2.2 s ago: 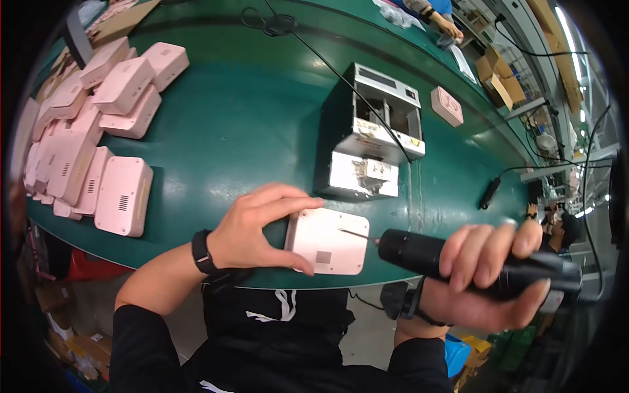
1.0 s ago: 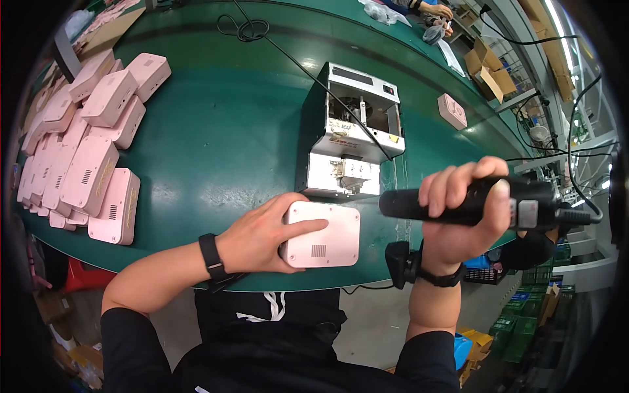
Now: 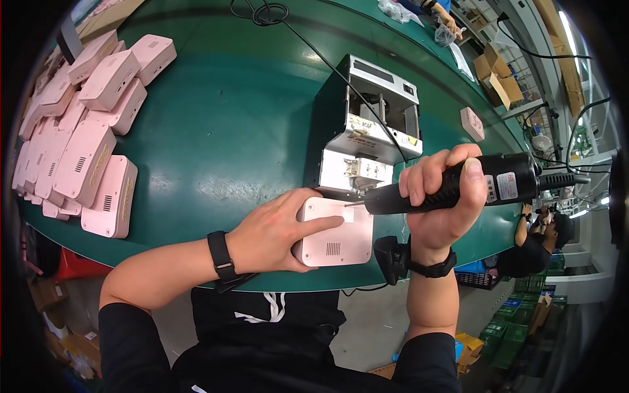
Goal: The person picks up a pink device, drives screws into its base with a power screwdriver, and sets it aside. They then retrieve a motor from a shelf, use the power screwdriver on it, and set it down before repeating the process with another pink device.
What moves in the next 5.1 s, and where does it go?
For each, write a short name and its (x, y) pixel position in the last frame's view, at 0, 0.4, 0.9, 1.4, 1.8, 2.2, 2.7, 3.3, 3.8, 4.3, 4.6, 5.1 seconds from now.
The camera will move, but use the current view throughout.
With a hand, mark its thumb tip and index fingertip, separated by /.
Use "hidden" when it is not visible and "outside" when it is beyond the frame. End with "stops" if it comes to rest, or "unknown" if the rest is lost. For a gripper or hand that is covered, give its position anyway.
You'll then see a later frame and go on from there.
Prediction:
pink plastic device: (344, 240) (349, 243) (352, 236) (349, 236) (328, 237) (311, 231) (317, 233) (316, 229) (313, 241) (310, 231) (309, 230) (313, 235)
black power screwdriver: (452, 186) (487, 193) (470, 202) (440, 200) (484, 190) (477, 212) (461, 254) (452, 247) (473, 174) (440, 277) (428, 272) (482, 190)
right hand: (476, 164)/(452, 158) (514, 164)/(488, 152) (512, 179)/(476, 162) (478, 179)/(440, 168) (522, 168)/(496, 151) (519, 186)/(487, 174) (502, 243)/(473, 224) (478, 238)/(452, 220) (506, 148)/(478, 135) (488, 282)/(450, 246) (467, 276)/(435, 245) (524, 165)/(491, 150)

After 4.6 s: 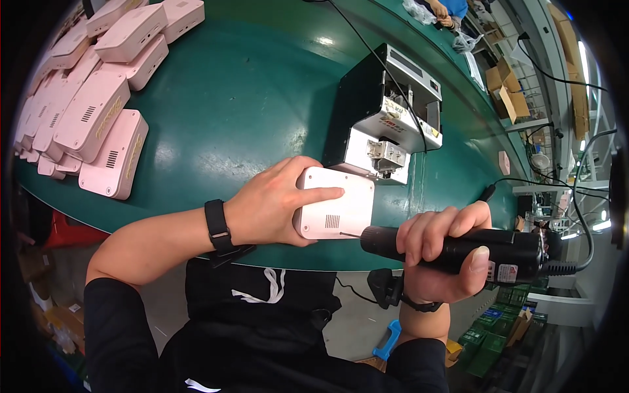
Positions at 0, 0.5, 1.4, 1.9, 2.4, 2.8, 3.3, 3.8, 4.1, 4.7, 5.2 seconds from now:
pink plastic device: (335, 203) (335, 207) (345, 205) (344, 201) (265, 176) (333, 21) stops
black power screwdriver: (454, 250) (500, 183) (408, 269) (417, 262) (465, 208) (421, 196) (406, 186) (402, 187) (409, 190) stops
left hand: (310, 232)/(342, 193) (310, 235)/(344, 197) (315, 233)/(340, 194) (312, 232)/(337, 194) (236, 175)/(262, 176) (268, 61)/(274, 65) (279, 82)/(281, 86) unknown
right hand: (491, 253)/(459, 226) (537, 166)/(510, 149) (452, 334)/(442, 231) (493, 273)/(449, 209) (502, 194)/(486, 192) (452, 182)/(438, 184) (431, 167)/(418, 171) (420, 170)/(409, 173) (423, 172)/(416, 178) (418, 173)/(411, 178) (426, 174)/(416, 178)

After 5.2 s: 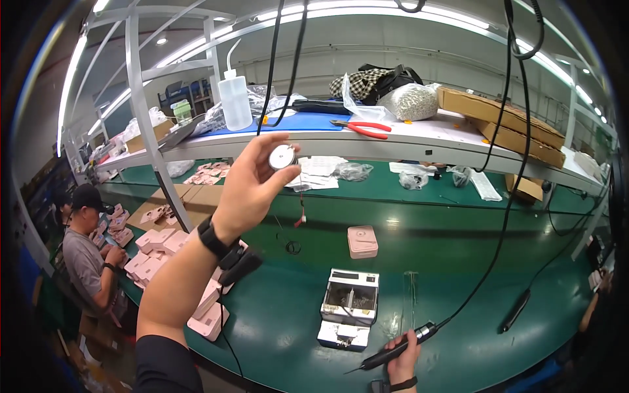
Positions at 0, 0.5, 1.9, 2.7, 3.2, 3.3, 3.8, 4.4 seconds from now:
black power screwdriver: (398, 348) outside (380, 346) stops
small round motor with wires: (282, 157) (325, 381) (313, 371) (313, 364) (313, 361) stops
left hand: (296, 170)/(293, 142) (319, 392)/(335, 376) (319, 379)/(322, 377) (318, 363)/(322, 365) (317, 369)/(322, 365) (317, 369)/(322, 365) (317, 370)/(325, 366) (320, 370)/(328, 361)
right hand: (413, 330)/(407, 336) (472, 386)/(456, 377) (390, 334)/(378, 336) (400, 334)/(387, 335) stops

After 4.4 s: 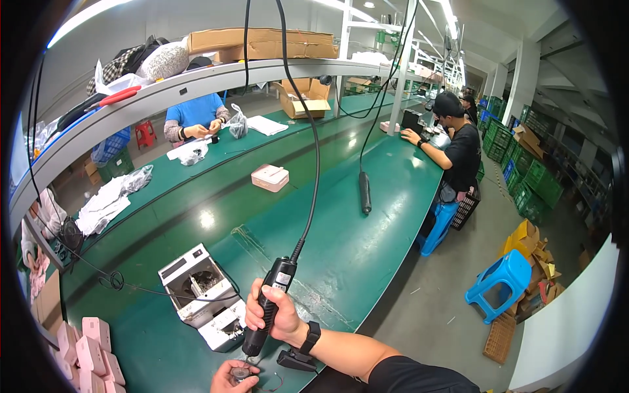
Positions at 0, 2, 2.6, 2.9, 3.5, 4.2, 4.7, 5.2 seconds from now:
black power screwdriver: (269, 306) hidden hidden (273, 303) (275, 304) (275, 302) (275, 302) (331, 281)
small round motor with wires: (240, 373) (253, 371) (253, 372) (253, 371) (256, 371) (257, 370) (256, 371) (96, 324)
left hand: (256, 378)/(251, 364) (261, 377)/(256, 360) (262, 378)/(256, 360) (261, 378)/(257, 360) (263, 376)/(259, 361) (264, 375)/(261, 359) (264, 375)/(259, 358) (108, 335)/(95, 309)

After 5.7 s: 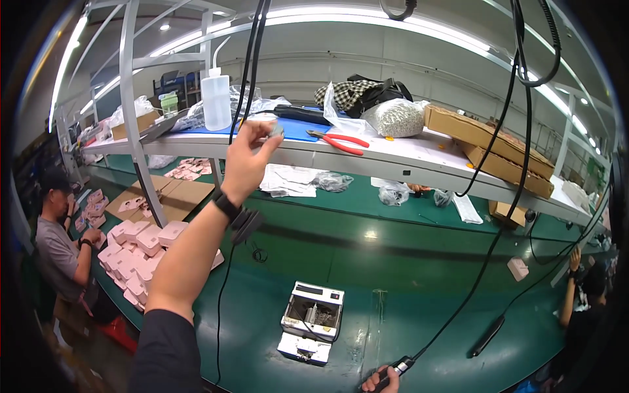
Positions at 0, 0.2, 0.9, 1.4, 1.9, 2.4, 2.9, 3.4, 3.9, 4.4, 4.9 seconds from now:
black power screwdriver: (385, 376) (385, 378) (377, 377) outside outside (322, 337) (336, 363) (332, 365) (322, 342) (316, 346) (310, 350)
pink plastic device: (156, 275) (156, 275) (156, 275) (163, 273) (288, 385) (289, 378) stops
left hand: (276, 141)/(271, 130) (281, 129)/(274, 116) (171, 326)/(153, 307) (160, 291)/(151, 269) outside/(285, 378) (268, 392)/(286, 372) stops
right hand: (391, 367)/(383, 372) (388, 367)/(381, 374) (388, 356)/(379, 363) outside outside/(384, 391) (322, 324)/(325, 319) (338, 349)/(339, 345) (330, 356)/(334, 351) (322, 328)/(323, 326) unknown

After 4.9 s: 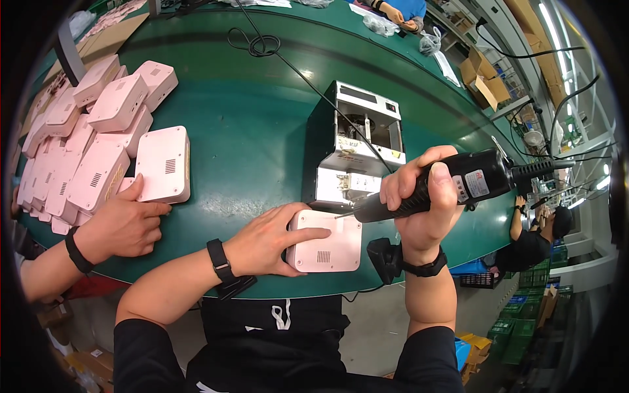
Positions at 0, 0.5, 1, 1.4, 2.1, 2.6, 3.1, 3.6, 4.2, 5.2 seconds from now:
black power screwdriver: (434, 187) (428, 193) (452, 168) (444, 199) (419, 202) (442, 170) (457, 254) (443, 256) (451, 181) (424, 272)
pink plastic device: (325, 242) (327, 242) (349, 243) (348, 242) (347, 241) (326, 242) stops
left hand: (300, 271)/(328, 234) (301, 270)/(330, 234) (326, 270)/(354, 234) (325, 268)/(352, 233) (323, 266)/(352, 233) (304, 269)/(329, 232) stops
right hand: (441, 165)/(424, 159) (426, 171)/(414, 168) (459, 147)/(444, 141) (456, 175)/(435, 164) (419, 189)/(409, 174) (452, 147)/(438, 146) (475, 239)/(457, 224) (456, 249)/(443, 232) (467, 158)/(446, 152) (432, 275)/(420, 246)

